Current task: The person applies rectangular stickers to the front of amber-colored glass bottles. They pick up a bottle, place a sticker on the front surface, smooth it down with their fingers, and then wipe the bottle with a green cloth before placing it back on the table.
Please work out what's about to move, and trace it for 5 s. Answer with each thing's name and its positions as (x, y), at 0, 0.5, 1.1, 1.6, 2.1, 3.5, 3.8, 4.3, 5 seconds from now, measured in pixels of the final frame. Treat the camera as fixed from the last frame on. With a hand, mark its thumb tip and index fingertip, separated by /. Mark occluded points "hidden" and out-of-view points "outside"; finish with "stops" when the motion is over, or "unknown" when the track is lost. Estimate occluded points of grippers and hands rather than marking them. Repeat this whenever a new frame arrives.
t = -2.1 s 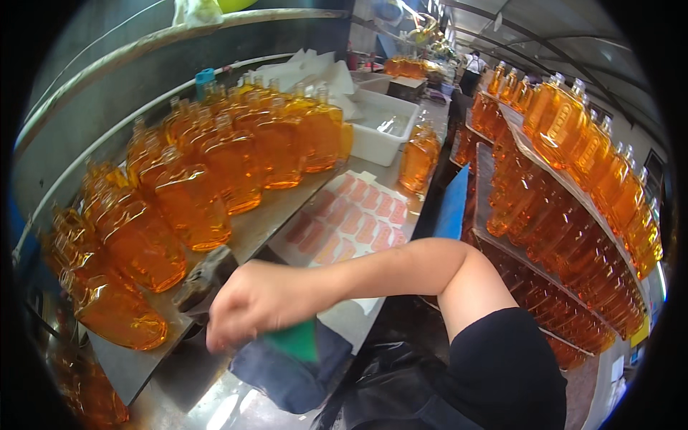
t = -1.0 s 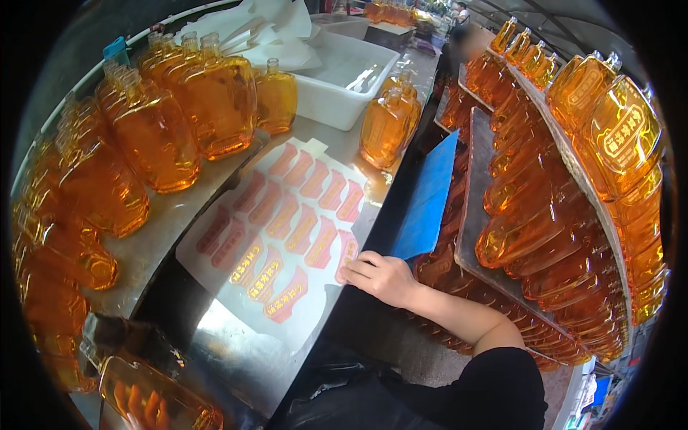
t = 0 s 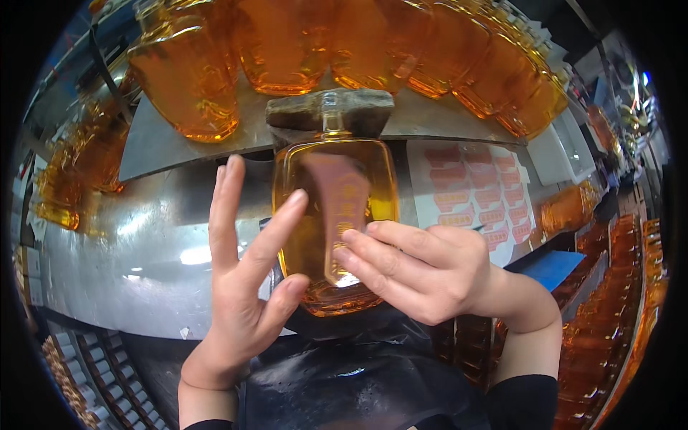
green squeegee card: (475, 296) (421, 282) (423, 276) (422, 278) (458, 241) hidden (274, 196) (321, 242) (218, 50)
amber glass bottle: (335, 220) (332, 221) (334, 222) (333, 221) (332, 221) (332, 232) (332, 232) (332, 232) (112, 181)
pink sticker with gold lettering: (344, 213) (339, 208) (347, 214) (342, 211) (345, 213) (344, 226) (335, 234) (343, 202) hidden
left hand: (311, 274)/(293, 198) (333, 258)/(317, 161) (345, 265)/(317, 170) (342, 264)/(315, 169) (347, 262)/(313, 163) (321, 266)/(269, 167) (241, 263)/(238, 194) (243, 242)/(246, 185) (122, 227)/(110, 206)
right hand: (381, 263)/(354, 249) (364, 267)/(344, 176) (366, 265)/(345, 169) (366, 267)/(349, 174) (430, 171)/(400, 112) (341, 130)/(330, 110) (340, 218)/(321, 206) (366, 252)/(347, 245) outside

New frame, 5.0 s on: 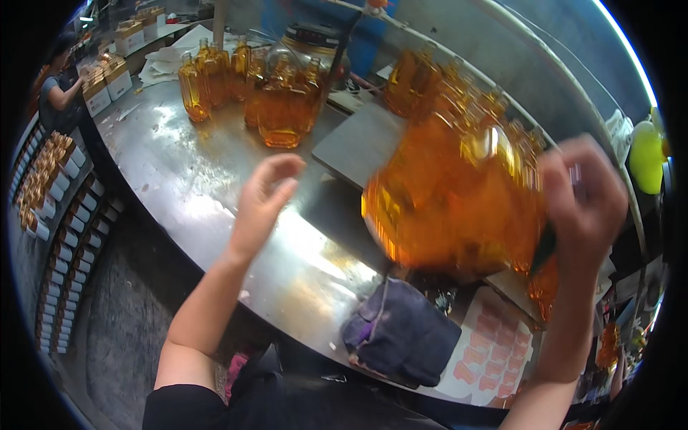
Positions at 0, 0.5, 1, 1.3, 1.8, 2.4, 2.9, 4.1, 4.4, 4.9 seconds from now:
green squeegee card: (544, 245) (443, 92) (538, 309) (468, 417) hidden hidden hidden (492, 353) (488, 322) (430, 372)
amber glass bottle: (441, 204) (398, 100) (425, 122) hidden hidden hidden hidden hidden hidden hidden
amber glass bottle: (285, 111) (279, 120) (277, 241) (417, 296) (451, 312) (456, 308) (458, 304) (452, 306) (453, 305) (464, 300)
pink sticker with gold lettering: hidden hidden (462, 372) (462, 372) (450, 388) (450, 314) (449, 309) (459, 305) (462, 305) (466, 305)
left hand: (296, 185)/(297, 160) (282, 124)/(265, 106) (258, 242)/(260, 213) (403, 262)/(397, 236) (450, 271)/(454, 229) (403, 363)/(437, 277) (428, 329)/(465, 272) (440, 342)/(463, 269) (438, 342)/(459, 253) (452, 311)/(416, 237)
right hand: (533, 159)/(540, 169) (405, 62)/(424, 60) (563, 235)/(554, 227) (477, 385)/(489, 371) (436, 407)/(450, 398) (461, 345)/(466, 329) (443, 341)/(470, 291) (513, 314)/(501, 282) (500, 319)/(505, 293) (450, 366)/(443, 358)

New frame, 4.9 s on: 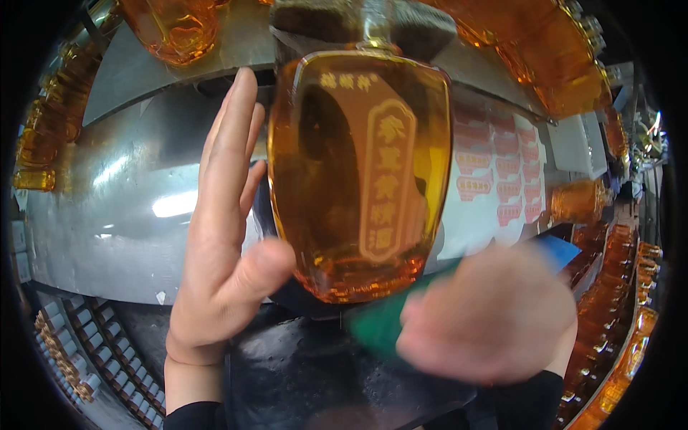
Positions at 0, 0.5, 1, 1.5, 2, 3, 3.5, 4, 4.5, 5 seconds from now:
green squeegee card: (382, 322) outside (376, 351) (611, 154) hidden (471, 259) (479, 283) (504, 290) (491, 283) (458, 264)
amber glass bottle: (360, 172) (358, 176) (358, 176) (404, 205) hidden (86, 47) stops
amber glass bottle: hidden hidden hidden hidden (39, 132) (122, 260) (296, 164) (338, 161) (360, 175) (360, 171)
pink sticker with gold lettering: hidden hidden hidden hidden hidden hidden (497, 228) (509, 235) (383, 176) (381, 163)
left hand: (291, 276)/(219, 93) (171, 245)/(214, 89) (178, 183)/(239, 93) (337, 235)/(360, 90) (66, 160)/(53, 157) (69, 260)/(85, 213) (236, 110)/(255, 83) (317, 301)/(338, 266) (347, 285)/(294, 140) (359, 216)/(349, 69)
right hand: (424, 286)/(398, 287) (335, 34)/(318, 6) (400, 327)/(385, 336) (537, 243)/(549, 125) unknown

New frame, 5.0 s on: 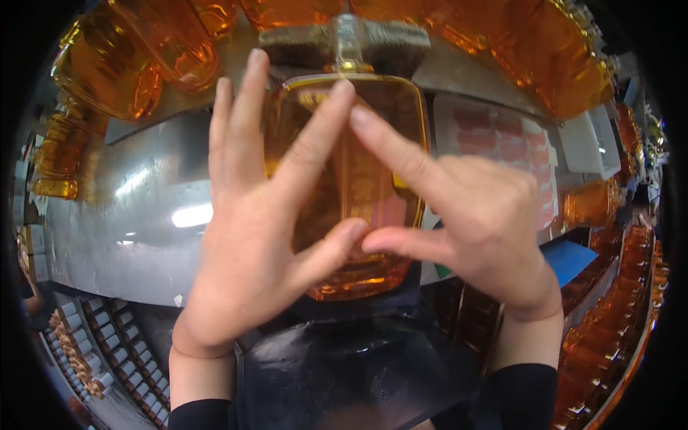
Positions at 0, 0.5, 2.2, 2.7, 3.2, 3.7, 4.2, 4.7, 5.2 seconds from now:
green squeegee card: (442, 270) (451, 275) (331, 30) (284, 292) (485, 288) (542, 148) (536, 124) (538, 136) (518, 214)
amber glass bottle: (348, 185) (348, 184) (334, 186) (346, 174) (342, 190) (30, 282) (53, 256) stops
amber glass bottle: (44, 196) (44, 196) (44, 196) (44, 196) (44, 196) (44, 196) (44, 196) (57, 195) (140, 270)
pink sticker with gold lettering: (362, 177) (361, 185) (338, 182) (371, 176) (357, 173) hidden hidden hidden hidden
left hand: (351, 225)/(331, 95) (359, 245)/(321, 116) (238, 290)/(246, 117) (162, 239)/(208, 120) (347, 25)/(319, 15) unknown
right hand: (385, 243)/(373, 127) (389, 249)/(375, 130) (382, 94)/(361, 63) (338, 314)/(309, 293) (462, 332)/(489, 297) (556, 138)/(551, 122) (541, 106)/(540, 100) (546, 121)/(546, 115) (540, 199)/(529, 189)

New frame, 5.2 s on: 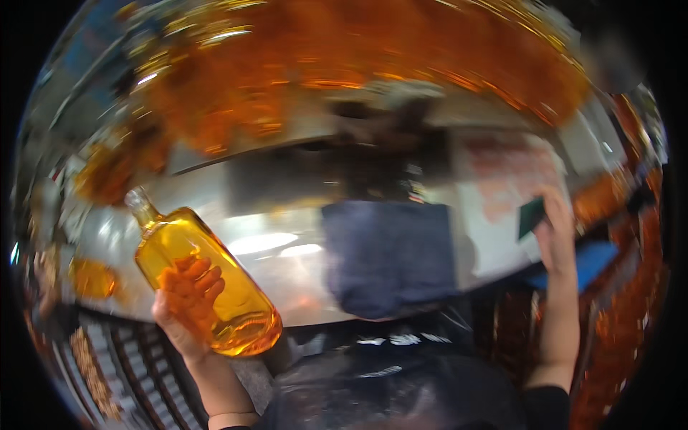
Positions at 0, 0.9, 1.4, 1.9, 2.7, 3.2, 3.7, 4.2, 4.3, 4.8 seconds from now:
green squeegee card: (530, 217) (524, 252) (516, 282) (503, 273) (478, 256) (483, 245) (376, 78) (429, 159) (449, 273) (373, 103)
amber glass bottle: (208, 283) (420, 202) (388, 202) stops
pink sticker with gold lettering: hidden (496, 246) (499, 209) (399, 198) (404, 198) (404, 193) (401, 191) (397, 194) (404, 191) (404, 191)
left hand: (159, 288)/(179, 253) (392, 201)/(352, 128) (395, 279)/(316, 180) (399, 253)/(367, 164) (414, 247)/(376, 148) (411, 245)/(374, 146) (413, 251)/(342, 138) (356, 256)/(312, 153) (355, 252)/(313, 155) (325, 221)/(305, 158)
right hand: (545, 199)/(535, 193) (495, 292)/(500, 261) (501, 240)/(495, 219) (424, 253)/(411, 185) (421, 249)/(409, 166) (449, 207)/(429, 130) (406, 131)/(381, 109) (459, 165)/(455, 163) (463, 266)/(457, 271) (387, 65)/(383, 48)

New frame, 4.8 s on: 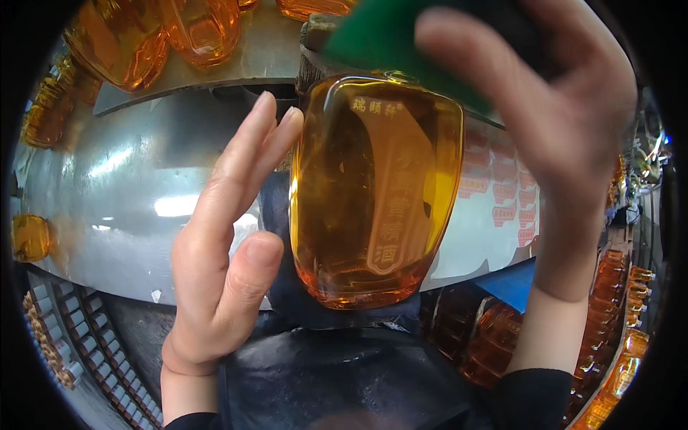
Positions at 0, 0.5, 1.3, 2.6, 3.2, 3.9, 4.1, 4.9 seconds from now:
green squeegee card: (392, 38) (436, 87) hidden (544, 150) (529, 204) (466, 315) (466, 313) (465, 298)
amber glass bottle: (374, 188) (367, 186) (354, 179) (34, 253) stops
amber glass bottle: hidden hidden hidden (38, 128) (82, 214) (319, 171) (389, 183) (374, 185)
pink sticker with gold lettering: (398, 185) (391, 190) (341, 184) hidden hidden hidden hidden hidden
pink sticker with gold lettering: hidden hidden hidden hidden hidden (461, 245) (461, 253) (377, 189)
left hand: (265, 234)/(256, 98) (234, 242)/(254, 120) (363, 12)/(347, 2) (44, 124)/(28, 145) (70, 226)/(68, 212) (275, 125)/(273, 80) (355, 174)/(340, 68) (355, 267)/(342, 119)
right hand: outside (454, 157)/(457, 133) (385, 371)/(387, 357) (557, 136)/(555, 127) (549, 211)/(544, 193) (460, 285)/(474, 260) (465, 279)/(476, 265) (407, 288)/(425, 208)

